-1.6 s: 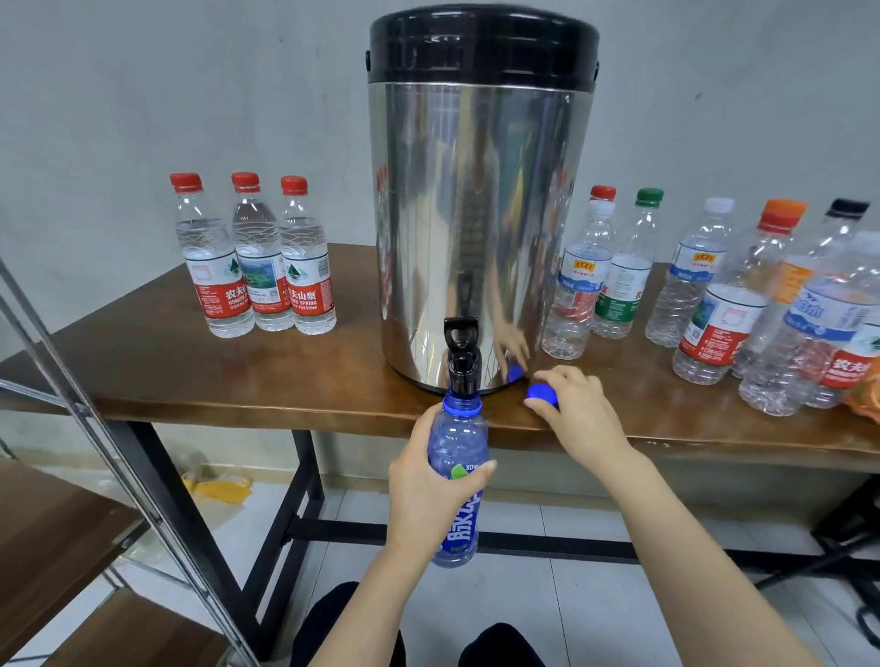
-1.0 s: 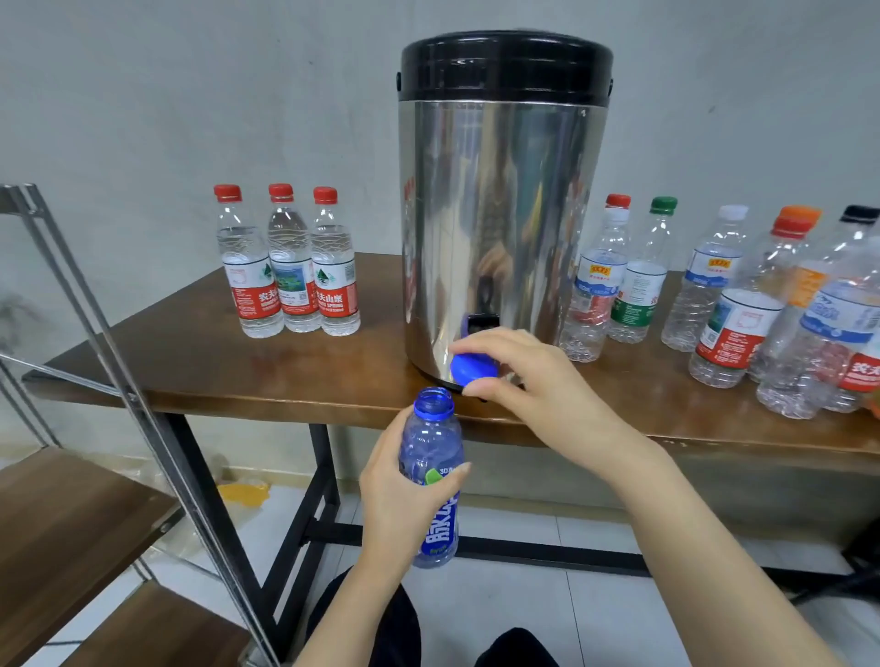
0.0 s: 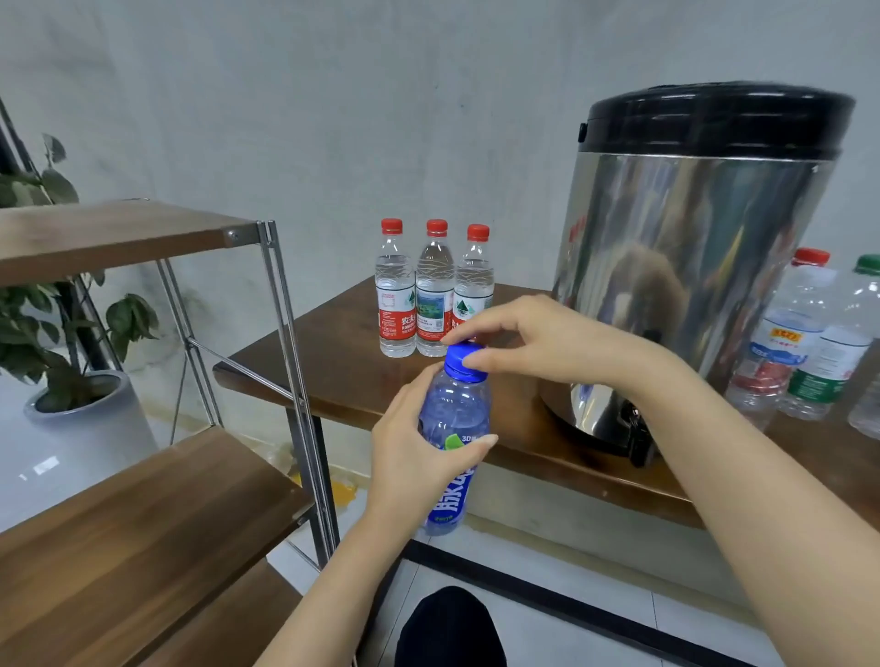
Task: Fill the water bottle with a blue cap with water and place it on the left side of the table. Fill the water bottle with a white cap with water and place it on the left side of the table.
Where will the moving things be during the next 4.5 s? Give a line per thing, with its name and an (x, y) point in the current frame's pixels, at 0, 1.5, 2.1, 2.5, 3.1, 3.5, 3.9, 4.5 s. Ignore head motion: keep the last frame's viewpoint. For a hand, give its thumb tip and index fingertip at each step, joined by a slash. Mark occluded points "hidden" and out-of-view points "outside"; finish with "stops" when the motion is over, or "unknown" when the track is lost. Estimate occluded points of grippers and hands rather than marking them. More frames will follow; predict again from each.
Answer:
blue-labelled bottle: (452, 447) (508, 314) stops
blue bottle cap: (466, 362) (515, 253) stops
clear bottle with blue-white label: (780, 349) (780, 349) (780, 349) (780, 349) (780, 349) (778, 352) (811, 370) (794, 454)
white bottle cap: (817, 276) (817, 276) (817, 276) (817, 276) (817, 276) (793, 279) (831, 288) (794, 339)
left hand: (495, 442)/(451, 367) (441, 335)/(398, 308) (433, 349)/(421, 331) (555, 334)/(565, 313) (811, 422)/(811, 400) (794, 436)/(788, 415) (786, 435)/(781, 403) (849, 501)/(790, 415)
right hand: (456, 362)/(443, 345) (478, 348)/(538, 315) (464, 359)/(507, 320) (593, 339)/(613, 296) (840, 387)/outside (739, 393)/(777, 361) (769, 413)/(803, 379) (820, 497)/(798, 439)

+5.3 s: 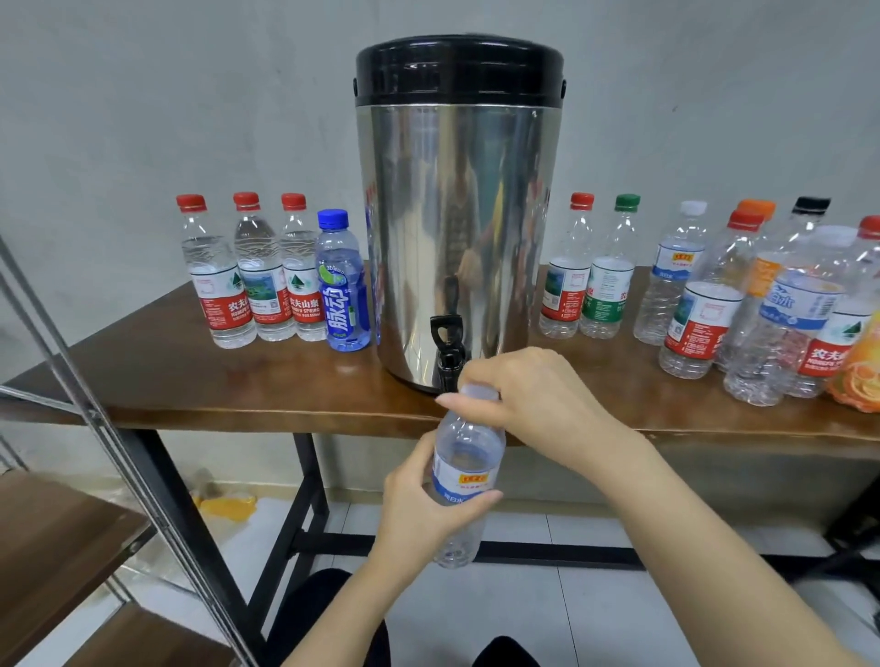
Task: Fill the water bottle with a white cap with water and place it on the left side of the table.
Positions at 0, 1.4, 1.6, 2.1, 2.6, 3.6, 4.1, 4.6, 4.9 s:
clear bottle with blue-white label: (465, 477) (444, 472) stops
white bottle cap: (477, 393) (537, 386) (536, 385) hidden hidden hidden hidden hidden hidden
black dispenser tap lever: (447, 330) (447, 330) (447, 330) (446, 328) (448, 358) (471, 358) stops
left hand: (499, 493)/(465, 434) (471, 481)/(423, 417) (474, 475)/(427, 409) (483, 472)/(442, 411) stops
right hand: (438, 398)/(477, 400) (530, 387)/(530, 373) (526, 386)/(531, 367) (422, 331)/(433, 324) (433, 343)/(439, 347) (467, 360)/(469, 358) stops

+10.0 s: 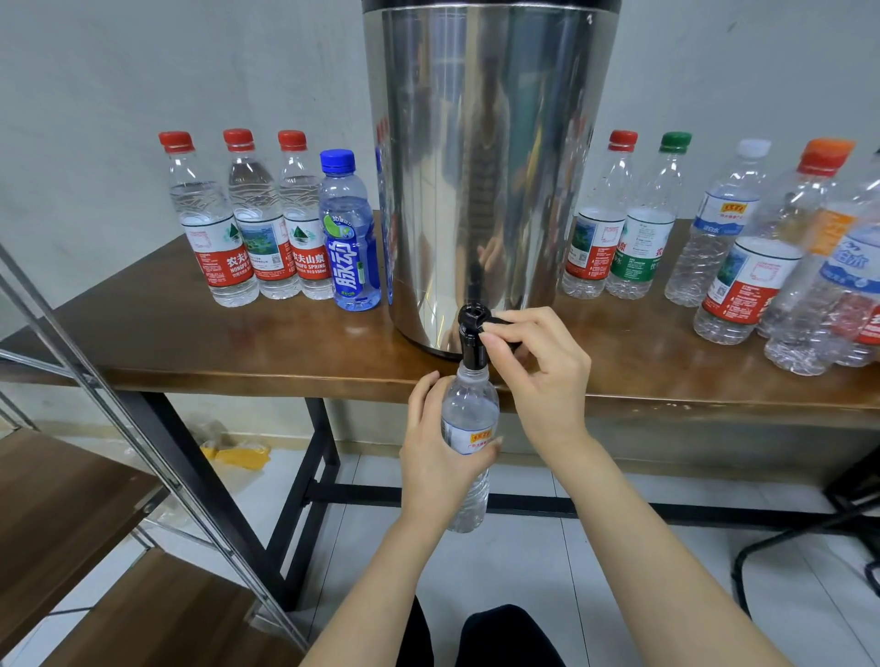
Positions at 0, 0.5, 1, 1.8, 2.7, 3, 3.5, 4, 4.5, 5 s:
clear bottle with blue-white label: (469, 443) (468, 442) (468, 444) (452, 465) (409, 457) (397, 456) (338, 439) (255, 382) (167, 263) (145, 230)
white bottle cap: hidden hidden hidden (550, 363) (407, 358) (386, 366) (303, 349) (208, 273) (110, 158) (100, 145)
black dispenser tap lever: (498, 325) (497, 324) (469, 294) stops
left hand: (501, 441)/(465, 380) (501, 443)/(465, 382) (500, 441)/(463, 382) (485, 468)/(447, 402) (450, 456)/(411, 385) (437, 454)/(398, 388) (383, 436)/(331, 359) (306, 371)/(231, 300) (204, 247)/(120, 200) (178, 221)/(97, 196)
right hand: (491, 332)/(487, 330) (489, 332)/(486, 327) (432, 291)/(456, 293) (550, 360)/(549, 346) (422, 356)/(390, 343) (377, 376)/(401, 360) (323, 354)/(317, 332) (248, 262)/(244, 251) (257, 305)/(260, 281) (250, 324)/(249, 301)

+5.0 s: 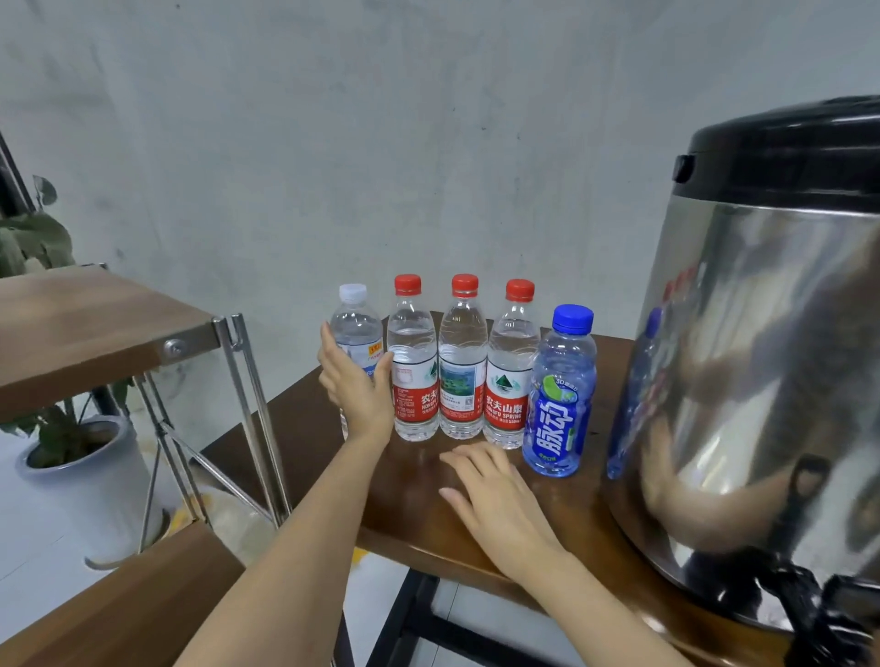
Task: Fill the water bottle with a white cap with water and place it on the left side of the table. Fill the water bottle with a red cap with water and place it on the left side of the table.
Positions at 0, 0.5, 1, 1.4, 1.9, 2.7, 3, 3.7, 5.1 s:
clear bottle with blue-white label: (357, 360) (365, 349) (374, 371) stops
left hand: (386, 353)/(326, 326) (388, 343)/(334, 324) (416, 436)/(422, 417) (600, 515)/(634, 504) outside outside outside outside outside
right hand: (442, 483)/(440, 449) (441, 482)/(441, 446) (472, 484)/(463, 451) (676, 586)/(658, 529) outside outside outside outside outside

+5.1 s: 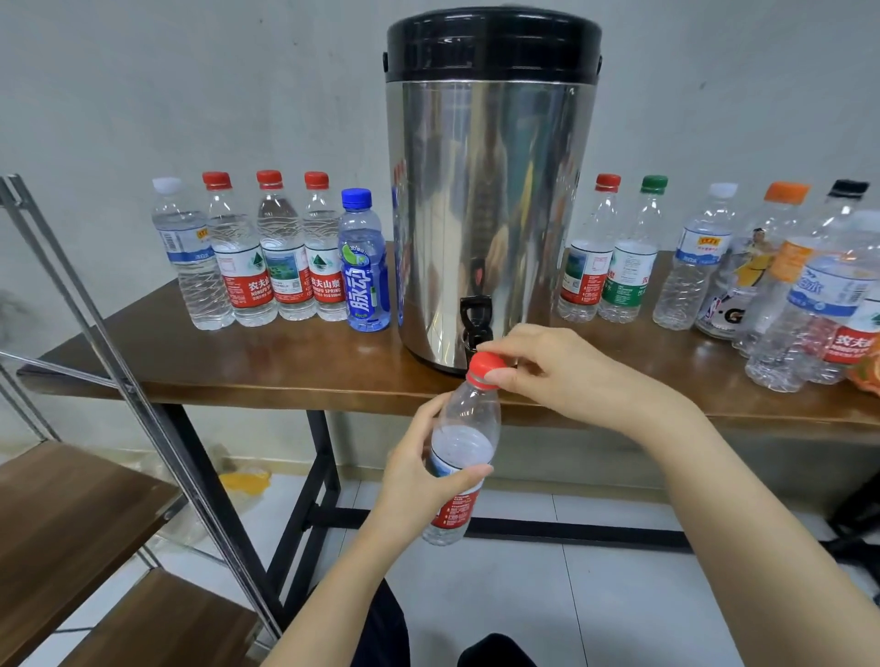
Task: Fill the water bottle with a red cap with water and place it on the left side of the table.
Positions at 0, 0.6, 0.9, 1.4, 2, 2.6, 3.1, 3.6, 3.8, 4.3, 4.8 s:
clear bottle with red-white label: (463, 454) (471, 468) (465, 488) (468, 468) (470, 456) stops
red bottle cap: (485, 367) (499, 377) (555, 368) (565, 377) (555, 378) hidden hidden hidden hidden hidden hidden
black dispenser tap lever: (476, 312) (476, 312) (476, 312) (476, 312) (476, 312) (478, 311) (488, 345) (502, 348) stops
left hand: (491, 470)/(462, 397) (496, 483)/(472, 412) (490, 489)/(459, 432) (496, 476)/(452, 422) (499, 459)/(450, 397) (497, 453)/(456, 389) (497, 450)/(457, 389) (495, 453)/(458, 391) (495, 451)/(456, 389) (498, 452)/(458, 390) (497, 452)/(464, 393)
right hand: (477, 373)/(470, 362) (486, 385)/(473, 369) (534, 376)/(542, 361) (544, 381)/(556, 367) (550, 354)/(567, 330) (472, 308)/(473, 300) (458, 361)/(483, 360) (482, 352)/(497, 352) stops

